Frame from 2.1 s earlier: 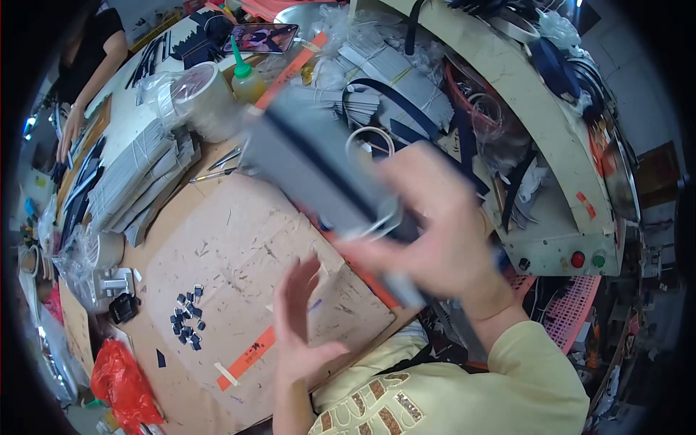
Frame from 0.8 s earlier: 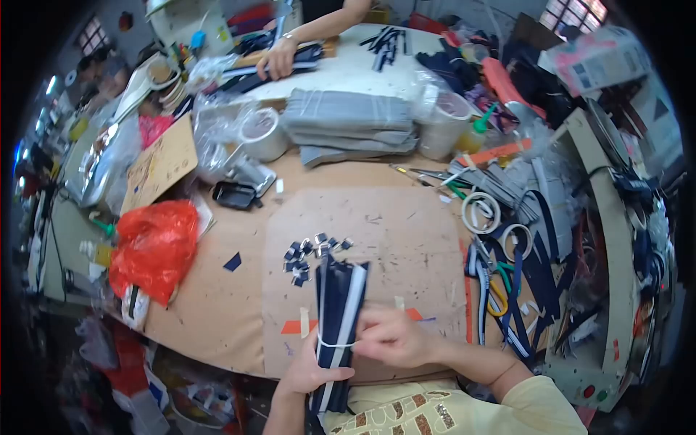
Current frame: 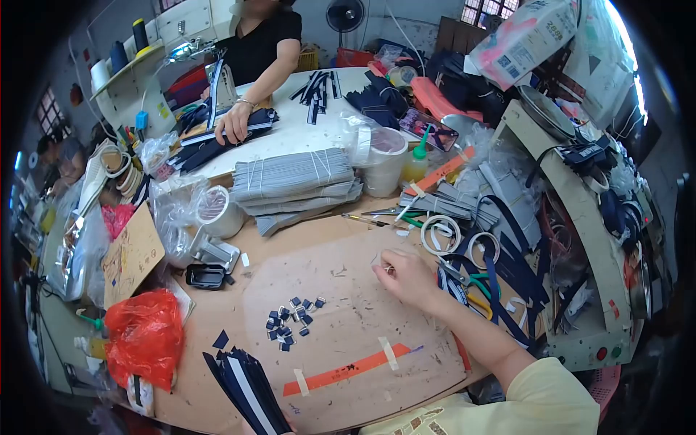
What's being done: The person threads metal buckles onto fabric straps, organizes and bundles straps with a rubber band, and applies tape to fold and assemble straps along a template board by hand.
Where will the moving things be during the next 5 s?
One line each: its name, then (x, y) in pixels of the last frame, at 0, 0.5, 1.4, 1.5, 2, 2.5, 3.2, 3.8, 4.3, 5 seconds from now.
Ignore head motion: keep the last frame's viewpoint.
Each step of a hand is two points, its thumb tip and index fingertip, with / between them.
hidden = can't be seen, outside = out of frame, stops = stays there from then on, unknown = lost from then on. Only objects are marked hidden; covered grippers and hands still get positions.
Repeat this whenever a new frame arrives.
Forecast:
bundle of navy fabric straps: (250, 396) (253, 388) (217, 356) (217, 357) (219, 366) stops
navy strap with adhesive stripe: hidden hidden hidden hidden hidden (288, 361) (386, 382) (352, 405) (351, 411) (367, 408)
white tape backing strip: hidden hidden hidden hidden hidden hidden (343, 382) (338, 393) (339, 397) hidden
left hand: outside/(279, 409) outside/(285, 408) (230, 374)/(196, 346) (230, 374)/(197, 349) (243, 394)/(236, 388) (280, 410)/(272, 400) (343, 396)/(346, 389) (340, 403)/(353, 401) (343, 409)/(349, 402) (348, 403)/(353, 399)
right hand: (383, 267)/(389, 270) (384, 270)/(387, 257) (348, 323)/(345, 313) (338, 335)/(334, 326) (328, 343)/(324, 338) (361, 367)/(353, 365) (358, 377)/(352, 370) (353, 393)/(346, 389) (357, 398)/(352, 394) (362, 387)/(357, 387)

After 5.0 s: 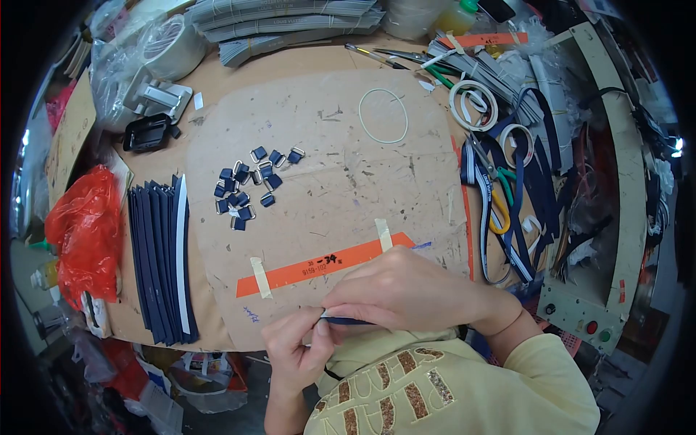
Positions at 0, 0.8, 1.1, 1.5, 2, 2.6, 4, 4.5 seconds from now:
navy strap with adhesive stripe: (346, 321) (336, 316) (329, 314) (323, 263) (276, 248) (289, 231) (308, 272) (330, 285)
white tape backing strip: hidden hidden hidden (380, 231) (484, 197) (465, 157) stops
metal buckle with navy tab: (295, 156) (295, 156) (295, 156) (295, 156) (295, 156) (359, 162) (323, 277) (341, 283)
left hand: (324, 324)/(332, 317) (324, 320)/(331, 312) (327, 320)/(330, 313) (238, 308)/(257, 298) (206, 329)/(224, 332) (280, 230)/(276, 217) (303, 296)/(305, 277) (320, 301)/(326, 288)
right hand: (350, 306)/(342, 305) (343, 303)/(338, 300) (342, 309)/(353, 306) (426, 199)/(419, 195) (482, 229)/(471, 220) (373, 164)/(363, 153) (330, 288)/(330, 228) (340, 295)/(336, 235)

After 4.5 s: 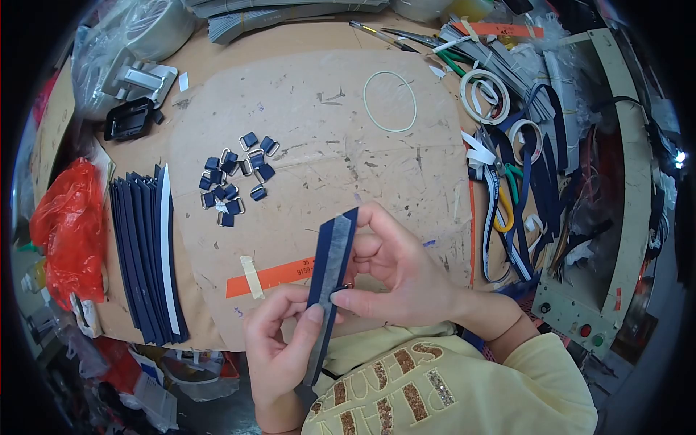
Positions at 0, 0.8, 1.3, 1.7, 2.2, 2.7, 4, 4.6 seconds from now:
navy strap with adhesive stripe: (327, 288) (307, 279) (309, 270) (309, 271) (329, 266) (326, 265) (324, 258) (324, 258)
metal buckle with navy tab: (341, 290) hidden hidden hidden (364, 270) (356, 268) (370, 263) (370, 263)
long navy and white lettered webbing: (488, 209) (488, 209) (488, 209) (488, 209) (488, 209) (488, 209) (512, 195) (496, 138)
left hand: (318, 311)/(326, 297) (268, 325)/(255, 304) (300, 319)/(272, 295) (301, 316)/(267, 290) (300, 320)/(265, 291) (308, 320)/(281, 288) (368, 283)/(366, 253) (362, 67)/(501, 92)
right hand: (341, 306)/(337, 240) (332, 267)/(331, 267) (332, 254)/(335, 254) (338, 252)/(336, 252) (425, 246)/(425, 246) (437, 237)/(444, 235) (514, 198)/(513, 195) (458, 256)/(443, 238)

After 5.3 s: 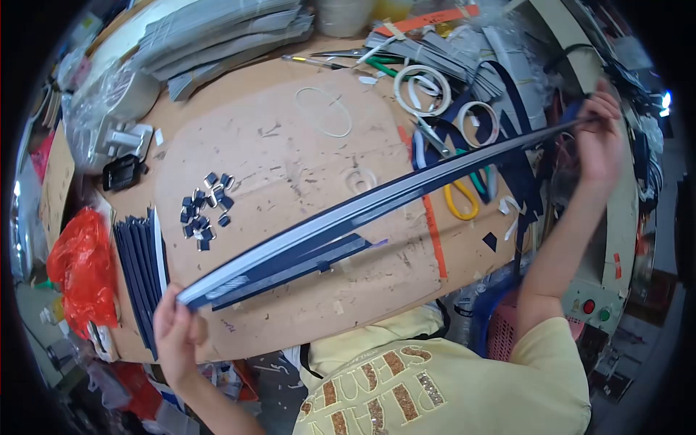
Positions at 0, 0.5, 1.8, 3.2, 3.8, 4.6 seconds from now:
navy strap with adhesive stripe: (296, 271) (296, 271) (296, 271) (284, 277) stops
long navy and white lettered webbing: (397, 190) (358, 168) (386, 242) (337, 233) stops
left hand: (187, 302)/(193, 291) (192, 272)/(200, 276) (206, 302)/(195, 287) (277, 327)/(246, 306) (272, 320)/(242, 298) (280, 323)/(243, 304)
right hand: (608, 99)/(600, 75) (566, 61)/(562, 73) (287, 272)/(294, 268) (276, 287)/(268, 276) (272, 285)/(261, 279) (248, 308)/(226, 300)

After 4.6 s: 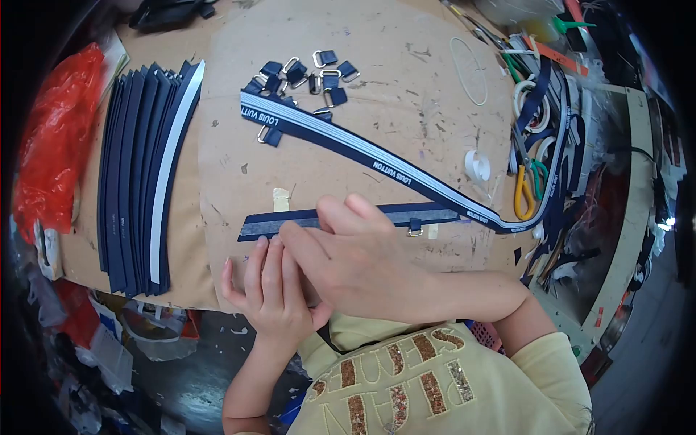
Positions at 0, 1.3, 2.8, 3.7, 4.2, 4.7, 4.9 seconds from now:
navy strap with adhesive stripe: (343, 219) (381, 212) (351, 219) (343, 217) stops
long navy and white lettered webbing: (440, 192) (537, 136) (504, 128) stops
left hand: (331, 278)/(290, 242) (368, 229)/(368, 205) (339, 281)/(314, 247) (350, 278)/(308, 241) (339, 279)/(301, 246) (342, 275)/(301, 236) (342, 275)/(303, 236)
right hand: (311, 252)/(283, 232) (526, 118)/(526, 109) (415, 212)/(413, 198) (411, 233)/(412, 206) stops

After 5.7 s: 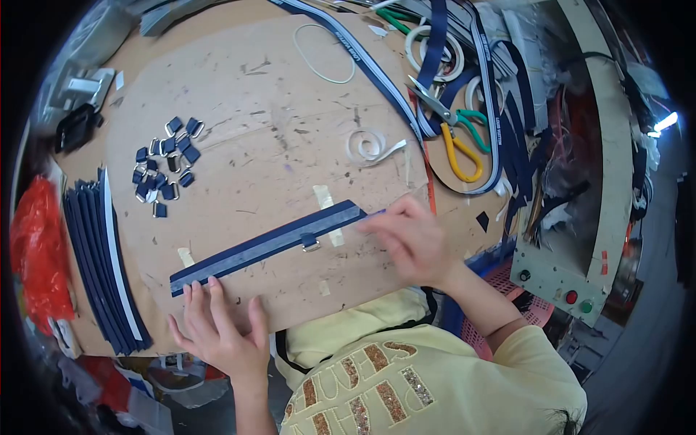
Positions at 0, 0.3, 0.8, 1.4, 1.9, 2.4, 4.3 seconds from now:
long navy and white lettered webbing: (411, 120) (411, 120) (411, 120) (362, 58) (278, 218) (343, 185) (408, 216)
left hand: (251, 302)/(216, 279) (246, 303)/(215, 279) (230, 300)/(211, 279) (206, 293)/(204, 288) (249, 244)/(254, 188) (156, 264)/(147, 254) (173, 285)/(146, 273)
right hand: (384, 231)/(367, 222) (361, 239)/(339, 231) (365, 223)/(351, 223) (382, 56)/(390, 47) (309, 213)/(305, 193) (355, 206)/(362, 193) (271, 241)/(282, 241)

